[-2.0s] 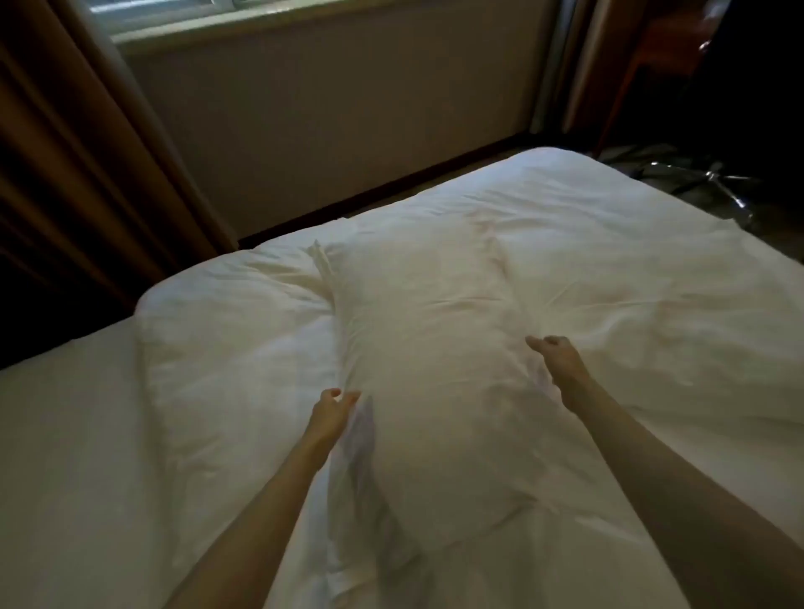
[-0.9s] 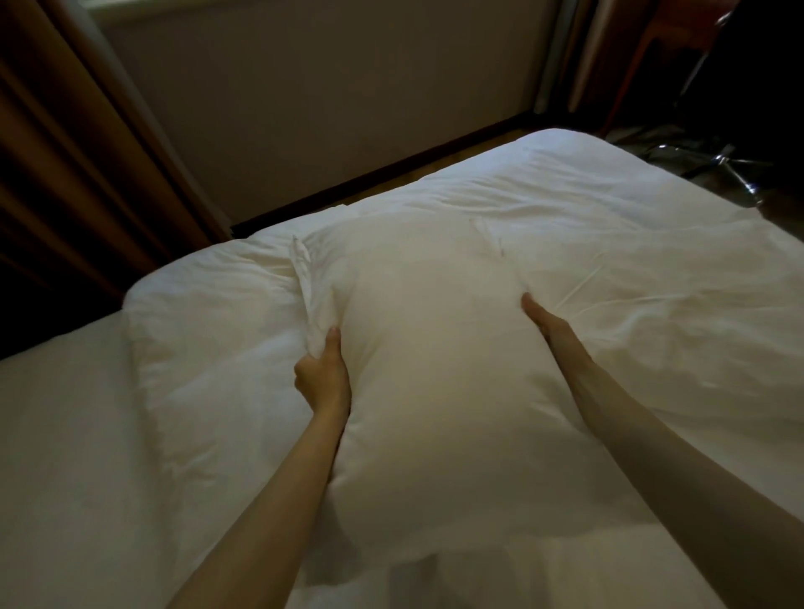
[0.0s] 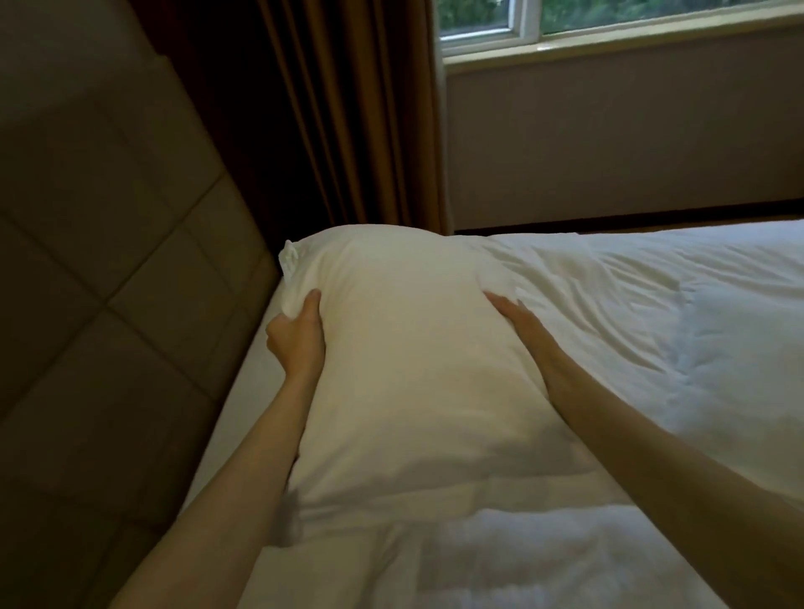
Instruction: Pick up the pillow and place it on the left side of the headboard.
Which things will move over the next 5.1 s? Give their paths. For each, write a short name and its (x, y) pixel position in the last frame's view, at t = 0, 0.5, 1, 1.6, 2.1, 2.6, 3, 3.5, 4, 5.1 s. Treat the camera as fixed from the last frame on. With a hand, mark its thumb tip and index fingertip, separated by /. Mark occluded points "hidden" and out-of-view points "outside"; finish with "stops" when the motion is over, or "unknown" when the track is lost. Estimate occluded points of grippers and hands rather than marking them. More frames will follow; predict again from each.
plump white pillow: (408, 370) (300, 335) (282, 285) (272, 303) stops
left hand: (316, 290)/(319, 300) (177, 263)/(180, 272) (195, 193)/(192, 201) (223, 295)/(207, 300) (208, 247)/(201, 246) (232, 267)/(231, 245) (211, 292)/(197, 278) (228, 313)/(218, 292) (171, 340)/(179, 328) (209, 311)/(203, 291)
right hand: (485, 291)/(488, 286) (331, 258)/(357, 248) (305, 242)/(325, 237) (278, 302)/(301, 309) (272, 304)/(283, 325) (285, 292)/(299, 289) (274, 276)/(287, 269) (275, 355)/(283, 354) (269, 333)/(277, 341) (266, 302)/(282, 297)

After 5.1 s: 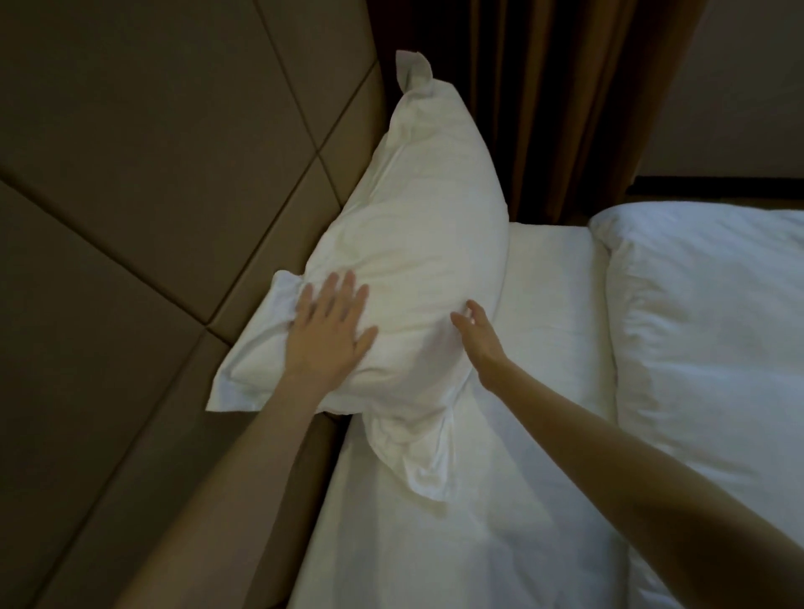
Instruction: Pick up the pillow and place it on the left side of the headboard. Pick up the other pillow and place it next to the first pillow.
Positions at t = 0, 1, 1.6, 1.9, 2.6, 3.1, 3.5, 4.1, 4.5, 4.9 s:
left hand: (372, 327)/(362, 287) (403, 414)/(418, 428) outside outside unknown
right hand: (454, 313)/(469, 301) (589, 420)/(573, 431) outside outside unknown

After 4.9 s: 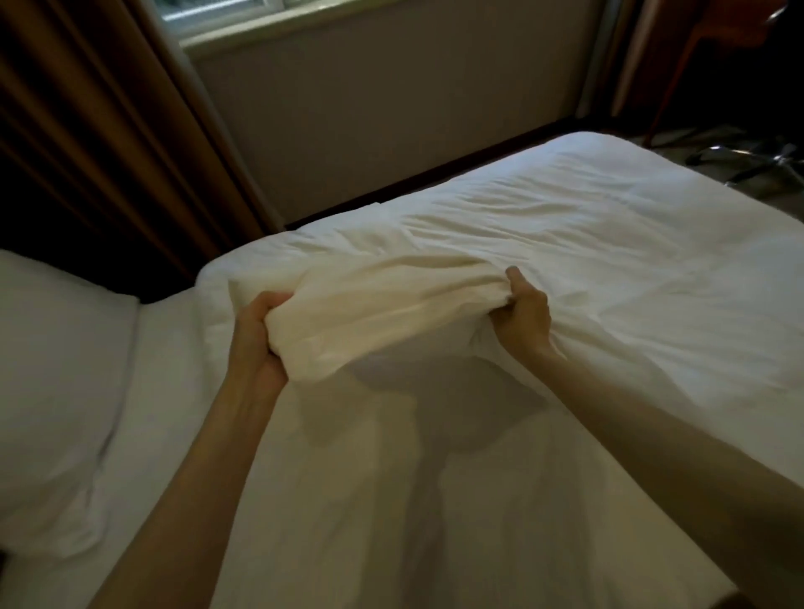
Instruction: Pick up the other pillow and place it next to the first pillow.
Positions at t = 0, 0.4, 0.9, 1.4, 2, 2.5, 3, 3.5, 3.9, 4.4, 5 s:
flatter white pillow: (459, 314) (228, 337) (244, 466) (298, 457) (306, 450) (289, 462) (105, 523) outside outside outside outside
left hand: (294, 301)/(303, 301) (50, 373)/(40, 373) (41, 601)/(64, 585) (105, 589)/(97, 585) (199, 424)/(181, 419) (163, 447)/(170, 449) outside outside outside outside outside

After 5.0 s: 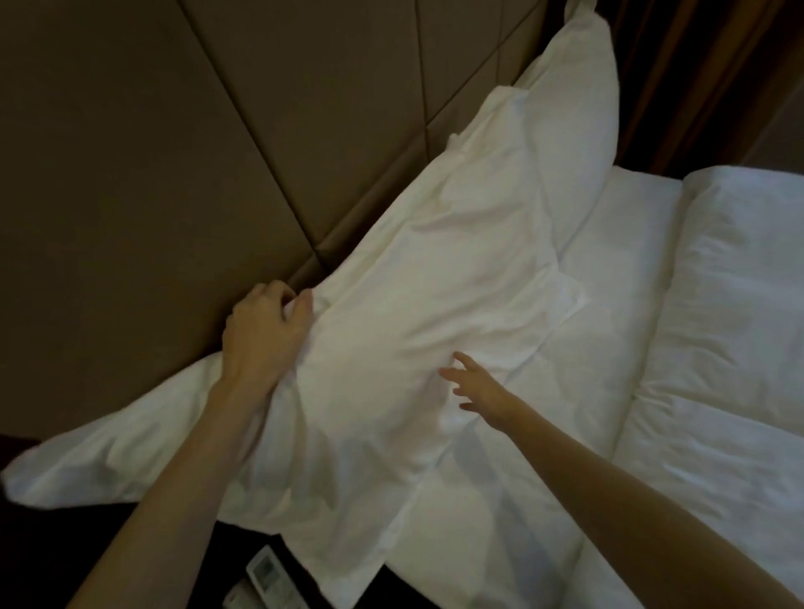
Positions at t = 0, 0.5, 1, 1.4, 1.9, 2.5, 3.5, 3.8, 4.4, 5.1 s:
plump white pillow: (572, 126) (572, 126) (572, 126) (572, 126) (572, 126) (572, 126) (572, 126) (550, 120) (542, 146) (542, 146)
flatter white pillow: (377, 345) (380, 338) (367, 350) (373, 347) (418, 330) (441, 301) (433, 285) (435, 273) (420, 273) (398, 296)
left hand: (302, 290)/(291, 304) (286, 403)/(262, 423) (225, 386)/(224, 385) (341, 360)/(335, 324) (437, 258)/(420, 213) (476, 169)/(456, 156) (488, 178)/(472, 170) (482, 117)/(469, 116) (490, 214)/(491, 195) (439, 302)/(457, 271)
right hand: (440, 369)/(454, 353) (430, 362)/(435, 344) (413, 344)/(427, 311) (448, 345)/(452, 325) (524, 328)/(527, 318) (526, 270)/(544, 262) (501, 259)/(510, 256) (502, 259)/(509, 257) (499, 287)/(516, 281) (494, 346)/(511, 338)

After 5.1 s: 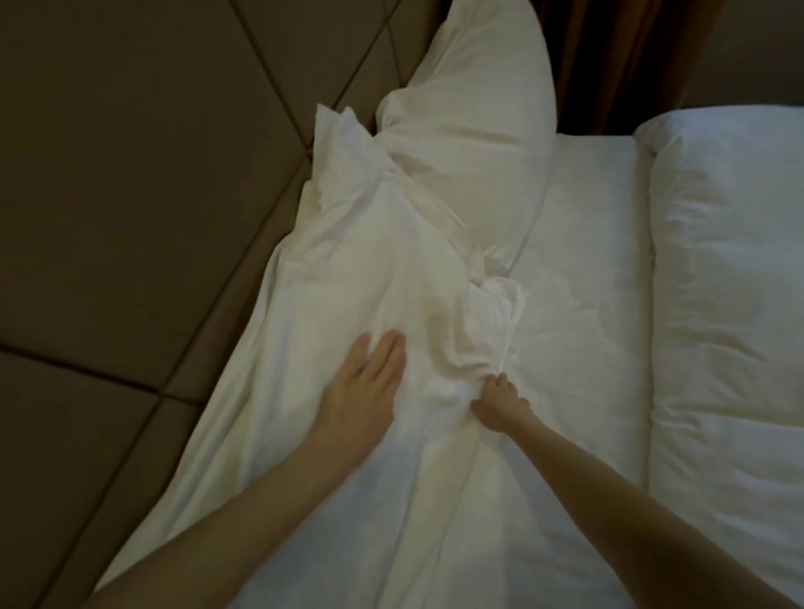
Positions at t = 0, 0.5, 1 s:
flatter white pillow: (339, 377) (323, 434) (315, 477)
left hand: (390, 389)/(404, 340) (295, 448)/(310, 377) (265, 598)/(244, 526)
right hand: (476, 400)/(493, 379) (400, 459)/(419, 421) (420, 545)/(437, 515)

